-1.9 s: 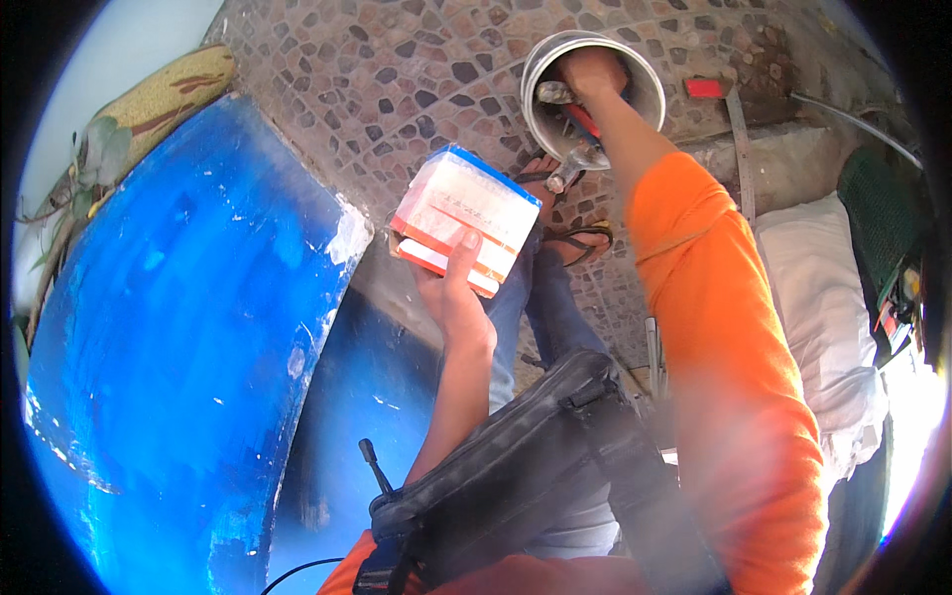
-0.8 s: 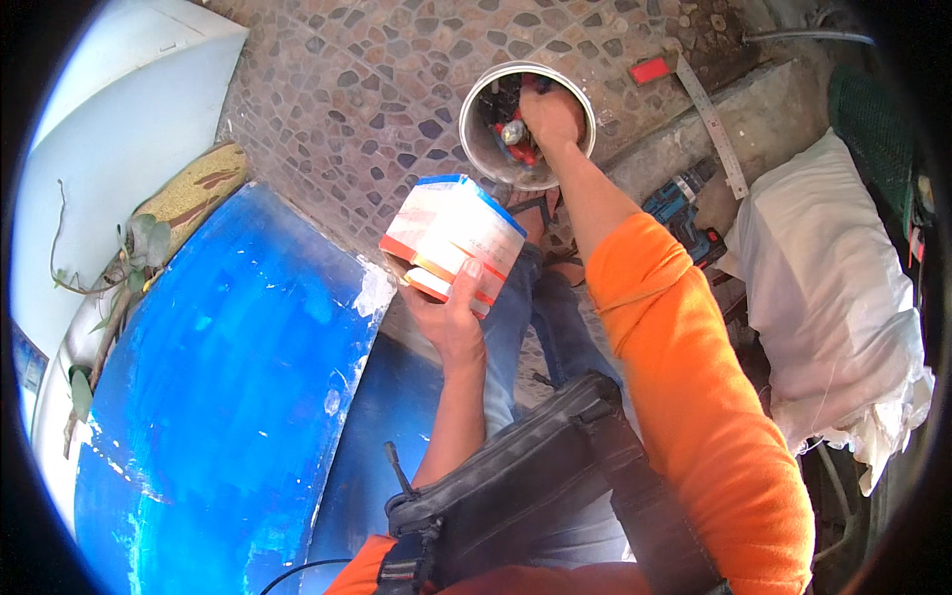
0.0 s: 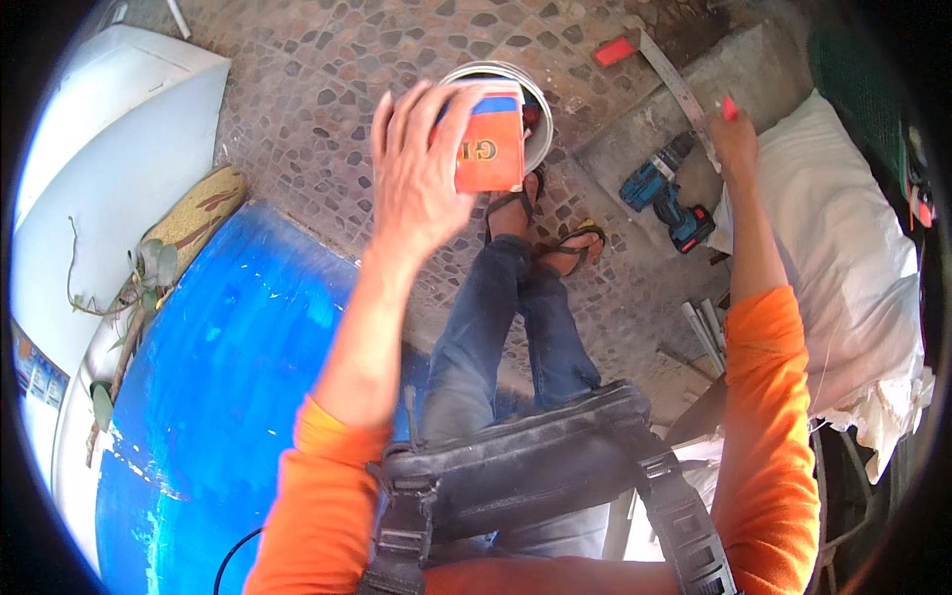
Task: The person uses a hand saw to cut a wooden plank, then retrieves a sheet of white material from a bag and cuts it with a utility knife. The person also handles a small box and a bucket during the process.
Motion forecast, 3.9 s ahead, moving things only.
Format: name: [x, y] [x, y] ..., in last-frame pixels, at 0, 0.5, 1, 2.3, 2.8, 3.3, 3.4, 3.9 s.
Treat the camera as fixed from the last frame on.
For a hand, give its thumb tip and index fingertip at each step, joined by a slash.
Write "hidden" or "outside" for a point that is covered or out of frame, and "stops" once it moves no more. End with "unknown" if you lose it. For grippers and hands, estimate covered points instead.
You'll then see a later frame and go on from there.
small orange, white and blue box: [479, 137] [488, 123] [484, 133] [495, 112] stops
red utility knife: [729, 110] [712, 119] [591, 285] [651, 444] [625, 502] [601, 500] [598, 503] [619, 507]
metal try square with red handle: [674, 82] [682, 94] [584, 176] hidden hidden hidden hidden hidden
left hand: [464, 163]/[472, 95] [446, 146]/[519, 120] [438, 157]/[508, 127] [666, 415]/[671, 408] [639, 471]/[628, 471] [608, 484]/[600, 484] [603, 486]/[597, 488] [622, 505]/[611, 500]
right hand: [714, 113]/[729, 117] [694, 136]/[704, 135] [586, 287]/[600, 268] [636, 488]/[649, 469] [585, 540]/[611, 541] [577, 525]/[591, 522] [582, 525]/[596, 524] [603, 523]/[607, 518]

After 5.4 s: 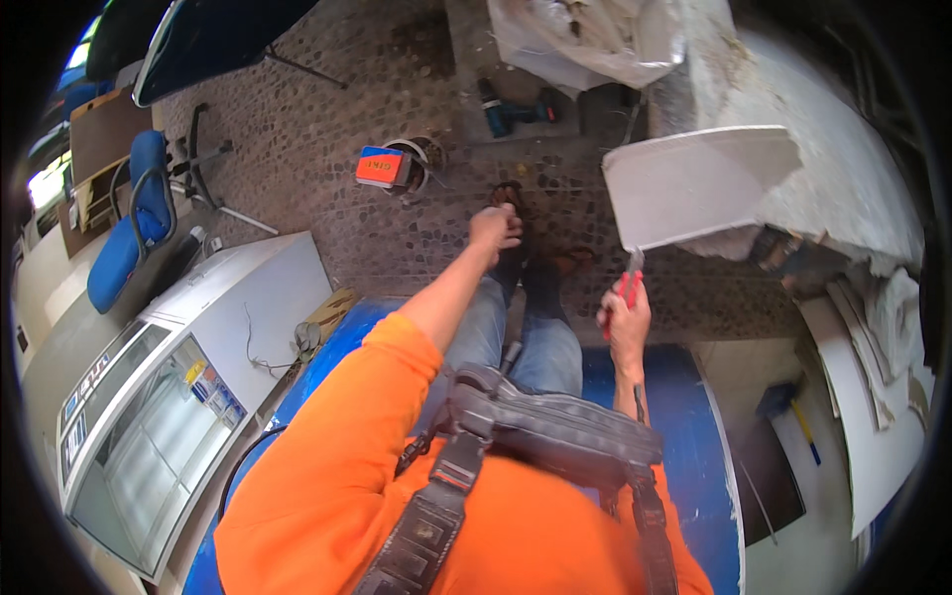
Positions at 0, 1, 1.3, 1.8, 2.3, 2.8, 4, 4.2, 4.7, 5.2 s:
red utility knife: [629, 287] [651, 336] [689, 321] [708, 318] [699, 300] [700, 265] [714, 247] [703, 249] [682, 219] [691, 210]
metal try square with red handle: hidden [434, 186] [531, 192] [687, 292] [678, 233] [689, 204] [700, 185] [681, 180] [646, 153] [658, 150]
piece of white plasterboard with brown back: [699, 184] [699, 184] [699, 184] [699, 184] [669, 164] [696, 163] [695, 159] [696, 162] [694, 163] [699, 149]
left hand: [507, 204]/[514, 216] [449, 217]/[457, 224] [534, 264]/[519, 261] [647, 286]/[652, 263] [588, 154]/[568, 150] [648, 150]/[643, 110] [617, 183]/[612, 167] [616, 170]/[590, 136] [623, 146]/[611, 140] [625, 138]/[599, 115]
right hand: [608, 296]/[611, 288] [633, 329]/[631, 330] [678, 310]/[675, 308] [697, 323]/[713, 293] [683, 304]/[681, 295] [682, 261]/[680, 257] [698, 237]/[696, 234] [685, 238]/[684, 234] [658, 214]/[662, 229] [671, 213]/[671, 215]

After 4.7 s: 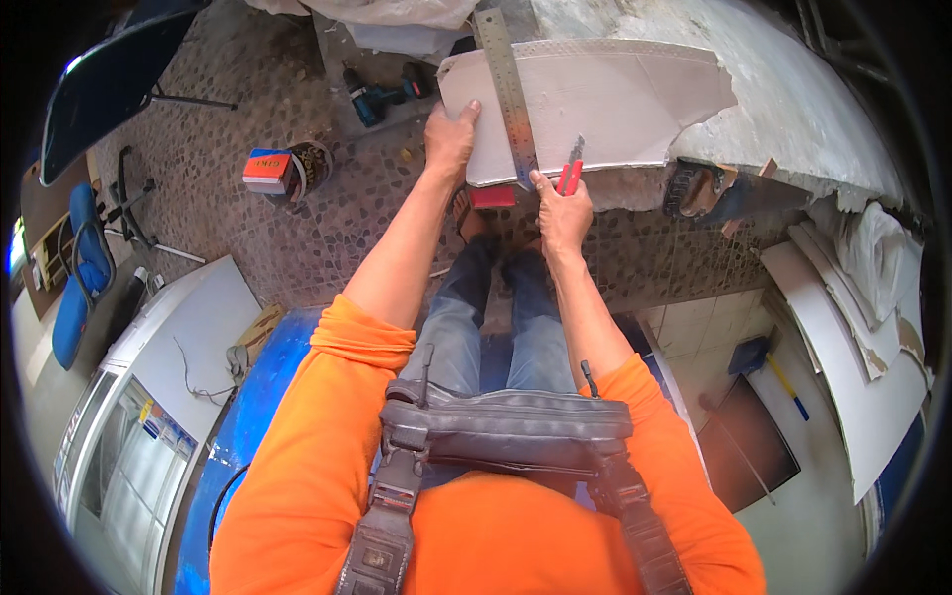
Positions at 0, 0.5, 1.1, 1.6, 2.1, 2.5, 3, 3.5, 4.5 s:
red utility knife: [570, 174] [579, 161] [579, 169] [575, 171] [567, 172] [574, 172] [574, 185] [566, 178] [544, 57]
metal try square with red handle: [512, 104] [525, 97] [528, 106] [526, 108] [523, 92] [528, 94] [527, 100] [526, 95] [531, 88]
piece of white plasterboard with brown back: [583, 107] [582, 87] [598, 91] stops
left hand: [476, 100]/[467, 98] [474, 91]/[440, 72] [528, 132]/[523, 55] [520, 124]/[519, 52] [526, 127]/[515, 57] [527, 135]/[521, 52] stops
right hand: [536, 173]/[548, 191] [551, 169]/[554, 172] [548, 171]/[567, 169] [541, 176]/[549, 178] [541, 176]/[558, 183] [556, 175]/[570, 173] [550, 180]/[556, 183] [545, 178]/[554, 178] [538, 76]/[557, 70]

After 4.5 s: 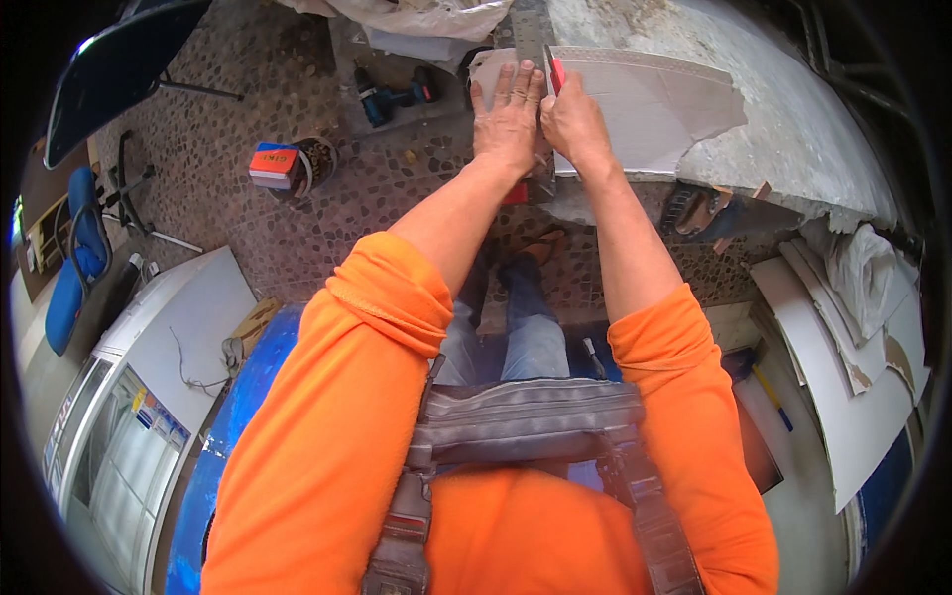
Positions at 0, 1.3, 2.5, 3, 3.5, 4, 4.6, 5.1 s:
red utility knife: [556, 76] [555, 76] [562, 166] [561, 229] [559, 74] [559, 75] [552, 72] [561, 164]
metal try square with red handle: [541, 104] [542, 117] [542, 129] [534, 122] [540, 110] stops
left hand: [534, 155]/[539, 74] [534, 145]/[533, 64] [539, 156]/[529, 61] [533, 144]/[527, 59] [537, 154]/[536, 63] [527, 128]/[536, 65] [536, 145]/[534, 62] unknown
right hand: [550, 95]/[568, 89] [545, 99]/[566, 87] [558, 192]/[575, 177] [563, 248]/[573, 237] [551, 96]/[570, 88] [545, 89]/[562, 83] [543, 98]/[563, 88] [559, 184]/[575, 171]

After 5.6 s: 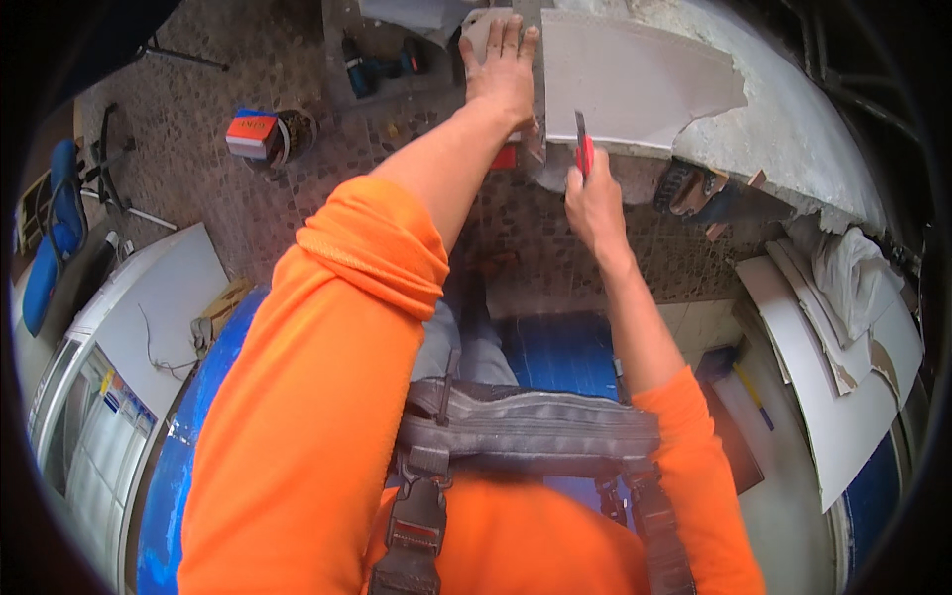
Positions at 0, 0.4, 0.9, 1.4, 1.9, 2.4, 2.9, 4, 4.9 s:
red utility knife: [585, 152] [556, 32] [552, 34] [554, 167] [554, 152] [592, 195] [624, 201] [716, 138] [632, 142]
metal try square with red handle: [535, 82] [536, 75] [536, 83] [536, 81] [536, 79] [595, 103] [587, 116] [571, 187] [571, 187]
piece of white plasterboard with brown back: [607, 79] [607, 79] [607, 79] [607, 79] [607, 79] [588, 80] [357, 100] [520, 73] [463, 103]
left hand: [529, 126]/[530, 30] [528, 122]/[531, 30] [525, 104]/[533, 27] unknown
right hand: [577, 168]/[585, 159] [539, 50]/[560, 51] [536, 60]/[552, 57] [549, 194]/[562, 186] [523, 158]/[552, 152] [562, 181]/[575, 177] [593, 202]/[605, 193] [758, 106]/[705, 86] [625, 118]/[616, 118]

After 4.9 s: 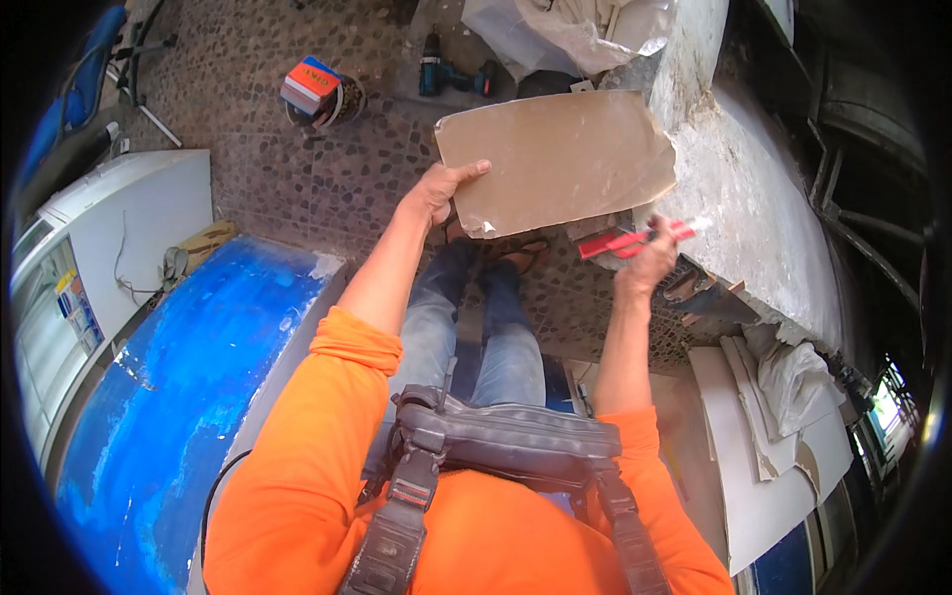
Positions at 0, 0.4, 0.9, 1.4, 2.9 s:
red utility knife: [659, 237] [567, 197] [603, 218] [640, 215] [570, 209]
piece of white plasterboard with brown back: [555, 161] [545, 157] [558, 152] [619, 147] [638, 183]
left hand: [487, 163]/[487, 155] [475, 162]/[475, 155] [492, 151]/[486, 146] [559, 122]/[546, 122] [576, 136]/[558, 138]
right hand: [661, 217]/[654, 213] [554, 186]/[558, 173] [616, 195]/[625, 191] [627, 210]/[629, 205] [565, 218]/[573, 215]

